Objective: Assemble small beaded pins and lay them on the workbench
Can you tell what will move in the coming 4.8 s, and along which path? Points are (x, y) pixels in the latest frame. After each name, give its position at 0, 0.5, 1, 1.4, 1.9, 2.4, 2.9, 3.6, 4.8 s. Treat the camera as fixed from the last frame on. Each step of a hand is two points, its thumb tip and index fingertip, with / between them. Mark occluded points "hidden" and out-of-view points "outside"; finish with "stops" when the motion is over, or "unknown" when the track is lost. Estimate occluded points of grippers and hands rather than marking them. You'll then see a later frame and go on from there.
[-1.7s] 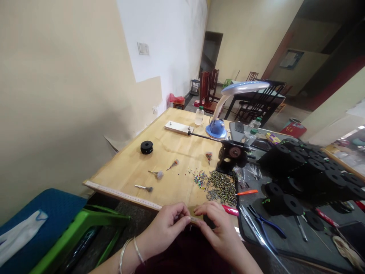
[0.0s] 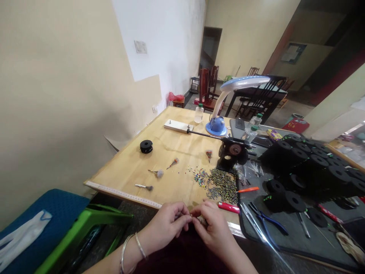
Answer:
left hand: (194, 216)/(188, 223) (190, 217)/(189, 222) (190, 214)/(187, 219) (189, 214)/(187, 219) (191, 215)/(189, 220) (191, 214)/(189, 219) (189, 215)/(188, 220) (190, 215)/(187, 218) (188, 210)/(186, 215)
right hand: (193, 217)/(191, 221) (197, 216)/(196, 221) (202, 214)/(202, 219) (202, 214)/(199, 217) (194, 215)/(193, 219) (193, 216)/(191, 211) (190, 215)/(188, 211) (194, 215)/(195, 222) (204, 214)/(198, 217)

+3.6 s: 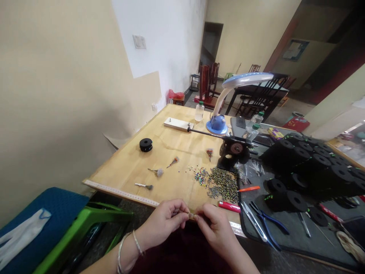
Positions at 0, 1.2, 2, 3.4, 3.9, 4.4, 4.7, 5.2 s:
left hand: (190, 215)/(188, 218) (189, 210)/(186, 215) (190, 211)/(187, 216) (189, 210)/(186, 214) (199, 218)/(197, 220) (197, 210)/(193, 216) (196, 209)/(193, 215) (199, 213)/(195, 219)
right hand: (195, 215)/(196, 222) (205, 214)/(199, 217) (203, 212)/(202, 219) (206, 212)/(200, 209) (202, 213)/(195, 206) (198, 219)/(195, 218) (198, 212)/(200, 217) (202, 213)/(203, 222)

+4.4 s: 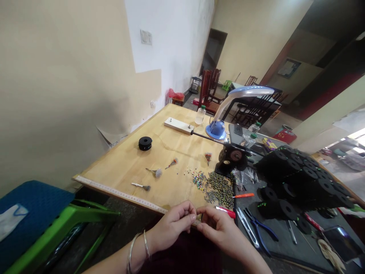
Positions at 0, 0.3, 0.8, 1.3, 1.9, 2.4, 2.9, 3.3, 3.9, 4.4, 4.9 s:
left hand: (199, 215)/(193, 221) (198, 213)/(193, 219) (199, 217)/(195, 223) (197, 218)/(194, 225) (198, 226)/(198, 222) (202, 223)/(200, 227) (201, 222)/(200, 228) (203, 229)/(204, 221) (203, 224)/(203, 230) (200, 234)/(200, 242) (181, 260)/(184, 266)
right hand: (197, 224)/(195, 223) (199, 216)/(199, 222) (202, 217)/(202, 227) (205, 214)/(208, 225) (205, 216)/(206, 223) (204, 219)/(205, 225) (205, 219)/(207, 227) (208, 218)/(207, 224) (207, 221)/(206, 223) (219, 216)/(215, 212) (209, 226)/(214, 216)

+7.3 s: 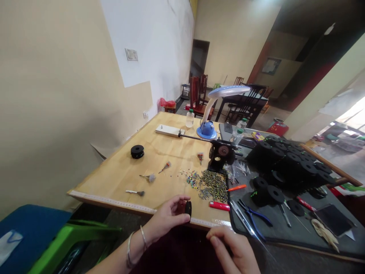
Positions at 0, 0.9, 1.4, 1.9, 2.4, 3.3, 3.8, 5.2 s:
small black disc spool: (188, 211) (194, 217) (194, 213) (196, 240) (193, 217) (192, 237) (198, 225) (197, 227)
left hand: (191, 218)/(191, 200) (196, 227)/(196, 208) (193, 220)/(192, 204) (191, 256)/(200, 226) (195, 225)/(195, 210) (189, 233)/(193, 223) (197, 225)/(194, 219) (196, 226)/(197, 220)
right hand: (208, 239)/(204, 244) (198, 237)/(196, 247) (195, 233)/(195, 244) (203, 220)/(202, 230) (199, 232)/(198, 241) (201, 235)/(198, 229) (198, 228)/(196, 226) (205, 220)/(202, 226)

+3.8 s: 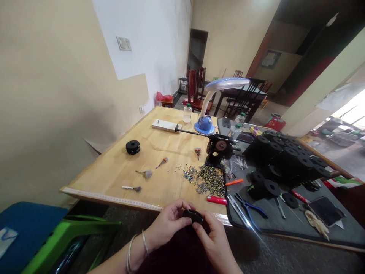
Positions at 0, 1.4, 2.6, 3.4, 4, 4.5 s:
small black disc spool: (195, 219) (194, 221) (195, 223) (195, 224) stops
left hand: (194, 220)/(191, 214) (193, 220)/(193, 214) (191, 230)/(194, 212) (191, 231)/(197, 216) (192, 230)/(196, 218) (196, 229)/(197, 222)
right hand: (195, 222)/(193, 220) (201, 215)/(199, 220) (200, 215)/(199, 220) (200, 218)/(198, 224) (200, 218)/(200, 225) (200, 218)/(199, 227)

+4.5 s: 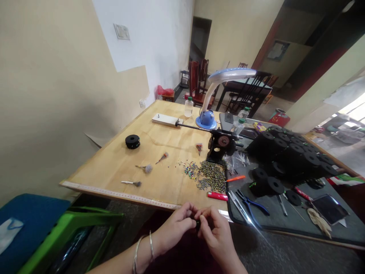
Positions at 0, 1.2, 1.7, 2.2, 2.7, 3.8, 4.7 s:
small black disc spool: (196, 224) (168, 203) (166, 201) (168, 200) (168, 199) (166, 205) (165, 206)
left hand: (197, 225)/(198, 218) (171, 204)/(167, 203) (166, 201)/(164, 200) (167, 200)/(166, 198) (167, 199)/(164, 197) (171, 203)/(168, 201) (172, 205)/(168, 200)
right hand: (200, 215)/(200, 224) (195, 197)/(193, 200) (191, 174)/(187, 174) (189, 174)/(187, 175) (189, 173)/(187, 175) (176, 199)/(173, 202) (176, 201)/(175, 206)

